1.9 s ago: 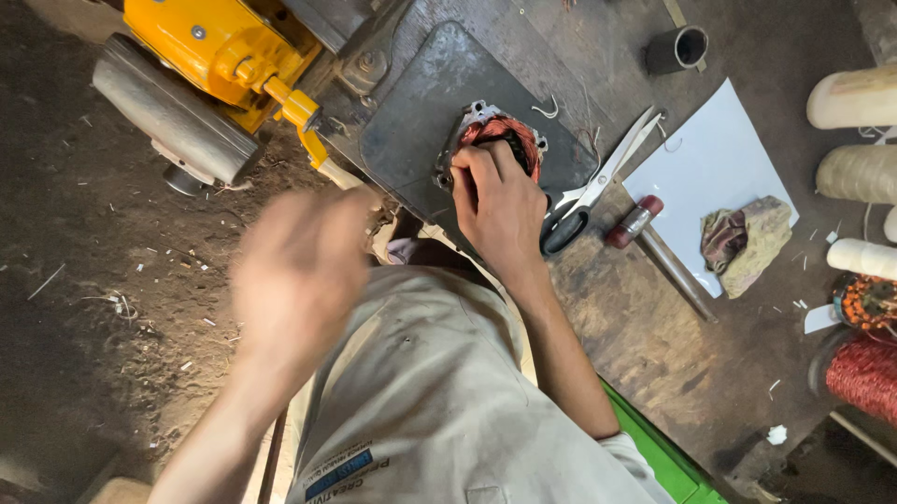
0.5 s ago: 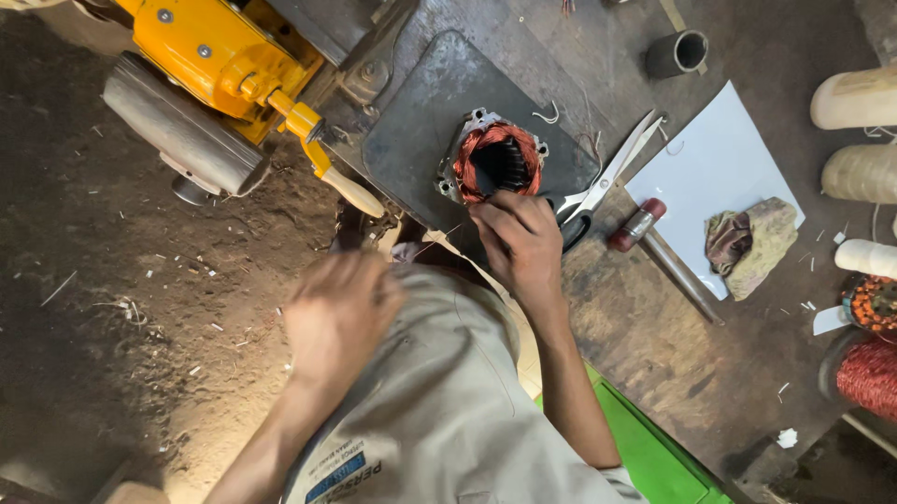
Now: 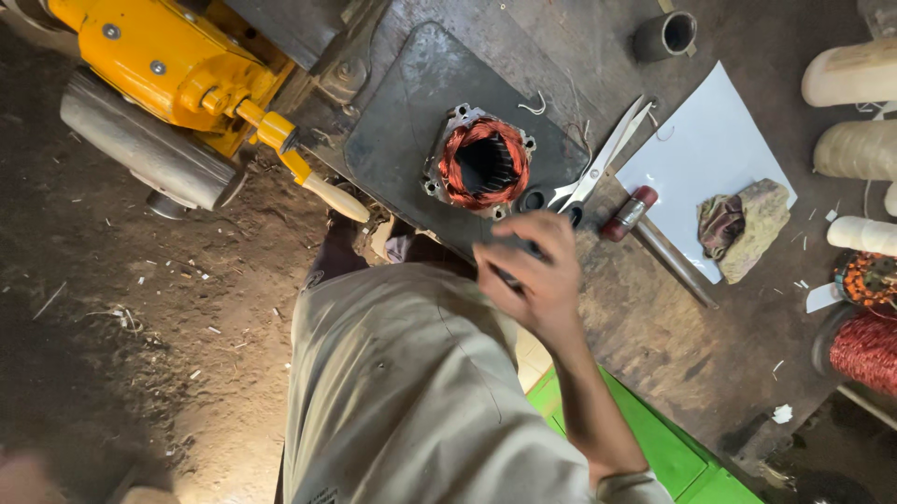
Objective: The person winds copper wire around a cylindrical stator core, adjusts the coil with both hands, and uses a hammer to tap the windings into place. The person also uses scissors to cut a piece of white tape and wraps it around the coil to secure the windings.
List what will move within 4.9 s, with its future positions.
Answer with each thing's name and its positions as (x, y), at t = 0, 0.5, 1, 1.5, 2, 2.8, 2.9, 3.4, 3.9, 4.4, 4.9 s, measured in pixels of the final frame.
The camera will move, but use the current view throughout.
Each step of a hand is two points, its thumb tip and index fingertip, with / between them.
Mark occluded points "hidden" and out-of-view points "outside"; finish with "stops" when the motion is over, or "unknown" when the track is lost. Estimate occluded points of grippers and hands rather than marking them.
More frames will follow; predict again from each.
stator core with copper windings: (482, 162) (509, 152) (522, 140) (511, 144) (518, 139) (517, 149) (516, 142) (498, 134) (493, 138) (479, 155) (475, 149)
red-headed mallet with metal handle: (648, 235) (648, 235) (648, 235) (648, 235) (648, 235) (648, 235) (648, 235) (648, 235) (648, 235) (634, 237) (793, 226)
left hand: (130, 369)/(104, 353) (466, 211)/(485, 178) (469, 197)/(491, 183) (458, 205)/(486, 191) (480, 196)/(485, 182) (470, 197)/(488, 170) (465, 189)/(487, 168) (486, 214)/(485, 170) (474, 227)/(491, 201) (481, 232)/(477, 196) (466, 240)/(468, 199)
right hand: (483, 263)/(486, 249) (700, 359)/(700, 361) (489, 212)/(502, 188) (497, 222)/(492, 204) (495, 200)/(500, 182) (502, 220)/(512, 179) (512, 212)/(512, 186) (542, 188)/(531, 170) (541, 206)/(522, 190) (637, 224)/(658, 204) (808, 226)/(766, 252)

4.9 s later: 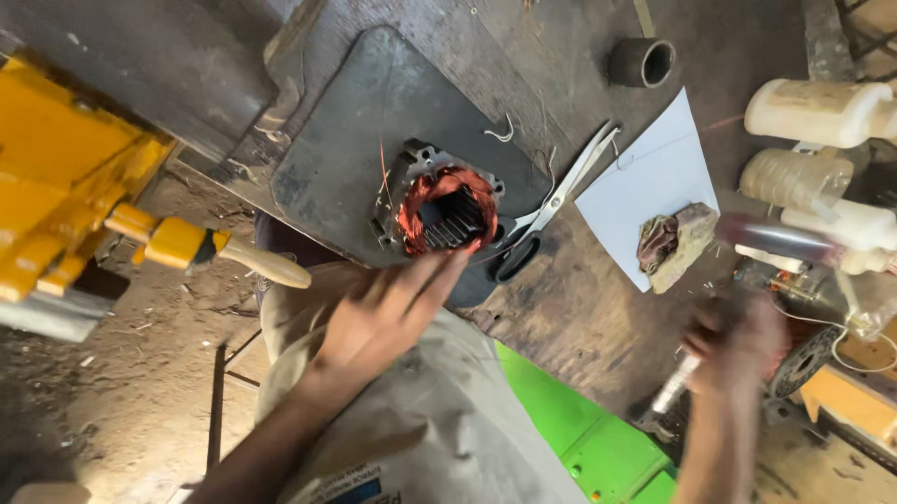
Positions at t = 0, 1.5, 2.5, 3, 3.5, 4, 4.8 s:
stator core with copper windings: (444, 207) (427, 226) (432, 224) (447, 207) (448, 219) (454, 228) (448, 222)
red-headed mallet with metal handle: (750, 277) (667, 207) (584, 225) (523, 224) (499, 248) (540, 159) (523, 254)
left hand: (426, 293)/(430, 246) (451, 260)/(376, 199) (457, 261)/(384, 190) (443, 271)/(406, 175) (441, 272)/(409, 170) (433, 283)/(385, 175) (456, 294)/(405, 181)
right hand: (766, 292)/(720, 305) (532, 277)/(530, 275) (588, 240)/(573, 246) (563, 247)/(558, 234) (536, 261)/(533, 274) (546, 190)/(525, 188) (544, 285)/(552, 305)

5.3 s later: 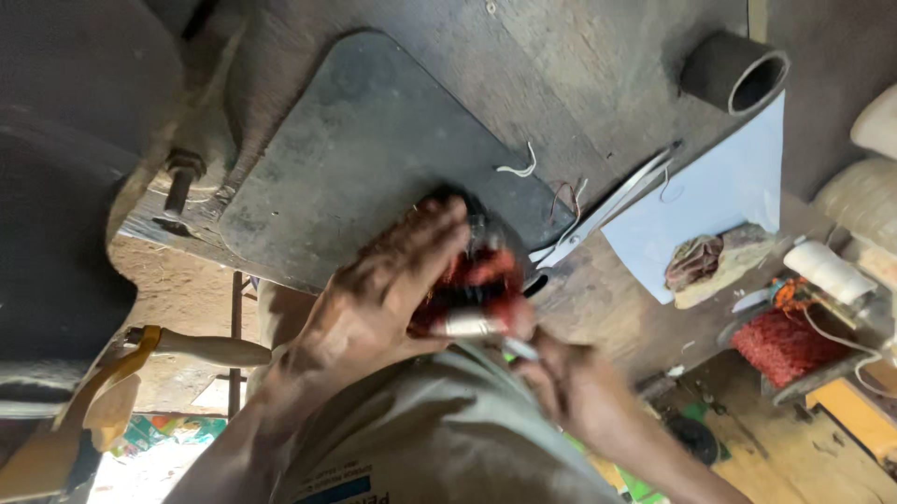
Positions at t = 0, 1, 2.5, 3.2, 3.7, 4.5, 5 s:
stator core with copper windings: (469, 266) (464, 282) (470, 292) (458, 266) (463, 279) (465, 268) (469, 273)
red-headed mallet with metal handle: (491, 332) (626, 269) (531, 297) (544, 219) (628, 281) (515, 307) (507, 307)
left hand: (479, 336)/(455, 219) (474, 345)/(465, 228) (450, 343)/(489, 230) (447, 327)/(432, 236) (449, 359)/(443, 218) (465, 319)/(468, 219) (474, 318)/(467, 215)
right hand: (564, 353)/(564, 365) (602, 340)/(598, 312) (546, 346)/(541, 351) (527, 250)/(516, 219) (606, 334)/(603, 333) (542, 357)/(558, 342) (535, 348)/(546, 354)

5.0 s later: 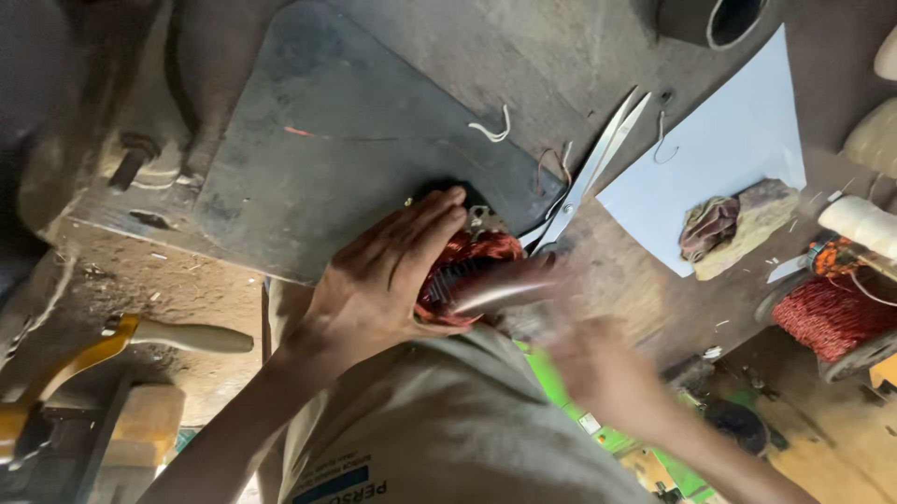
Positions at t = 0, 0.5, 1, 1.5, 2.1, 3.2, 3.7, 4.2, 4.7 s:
stator core with copper windings: (465, 266) (468, 261) (466, 266) (465, 267) (464, 283) (447, 262) (449, 271) (450, 280) (453, 280)
red-headed mallet with metal handle: (516, 297) (531, 293) (538, 283) (565, 265) (604, 250) (618, 251) (562, 267) (517, 294) (524, 288)
left hand: (478, 311)/(454, 206) (478, 312)/(461, 214) (464, 330)/(473, 213) (463, 336)/(480, 214) (455, 374)/(396, 265) (465, 317)/(442, 217) (460, 332)/(448, 217) (462, 339)/(457, 210) (457, 332)/(462, 223)
right hand: (547, 337)/(561, 343) (533, 348)/(540, 339) (538, 342)/(533, 313) (542, 334)/(532, 318) (565, 284)/(556, 259) (576, 322)/(578, 278) (566, 334)/(574, 323) (532, 334)/(553, 318) (547, 337)/(553, 332)

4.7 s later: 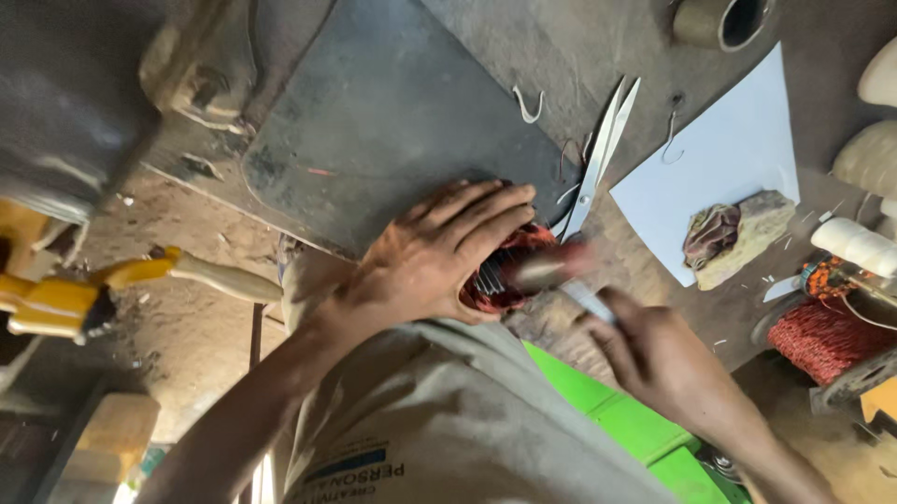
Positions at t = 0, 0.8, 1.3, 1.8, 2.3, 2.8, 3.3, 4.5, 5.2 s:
stator core with copper windings: (502, 259) (505, 254) (512, 248) (493, 239) (501, 293) (512, 359) (465, 356) (499, 259) (511, 287)
red-headed mallet with metal handle: (561, 277) (593, 275) (590, 257) (569, 259) (343, 373) outside hidden hidden hidden
left hand: (498, 315)/(516, 203) (467, 317)/(533, 179) (489, 312)/(511, 181) (506, 290)/(505, 180) (548, 377)/(615, 358) (521, 328)/(574, 291) (582, 390)/(680, 320) (453, 308)/(467, 279) (403, 296)/(402, 259)
right hand: (585, 323)/(589, 321) (587, 331)/(579, 339) (601, 314)/(631, 307) (578, 314)/(593, 298) (413, 405)/(415, 380) outside (514, 491)/(515, 471) (468, 299)/(482, 279) (451, 301)/(465, 291)

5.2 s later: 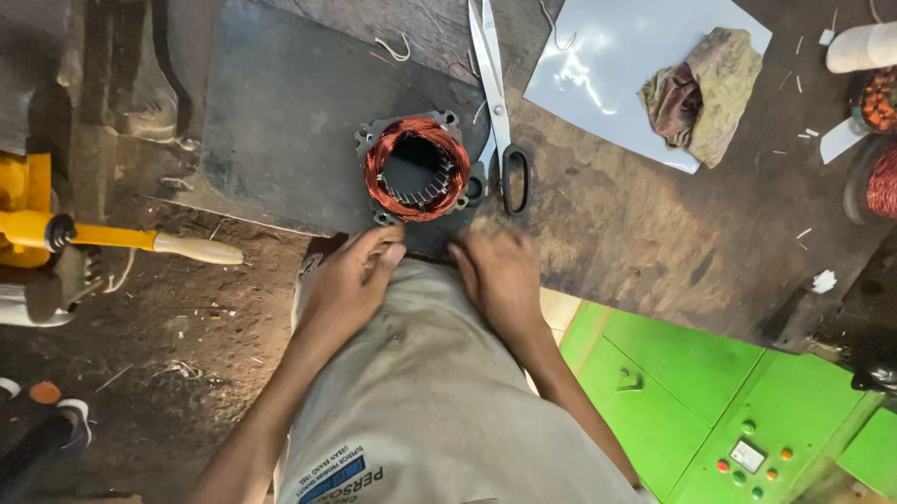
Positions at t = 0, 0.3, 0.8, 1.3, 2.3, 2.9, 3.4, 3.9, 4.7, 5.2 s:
short piece of white string: (399, 56) (399, 56) (399, 56) (399, 56) (391, 37) (407, 71) stops
left hand: (399, 253)/(396, 231) (417, 239)/(439, 243) (299, 340)/(312, 327) (441, 243)/(425, 214) (321, 337)/(289, 291) (370, 188)/(351, 146) (369, 219)/(366, 199) (321, 268)/(326, 255) (385, 233)/(373, 204) (330, 259)/(323, 246)
right hand: (453, 251)/(459, 238) (449, 320)/(451, 306) (465, 210)/(471, 200) (491, 326)/(496, 315) (403, 46)/(415, 38) (540, 11)/(537, 20) (724, 89)/(737, 80) (496, 211)/(492, 204) (481, 210)/(485, 177) (552, 231)/(568, 217)

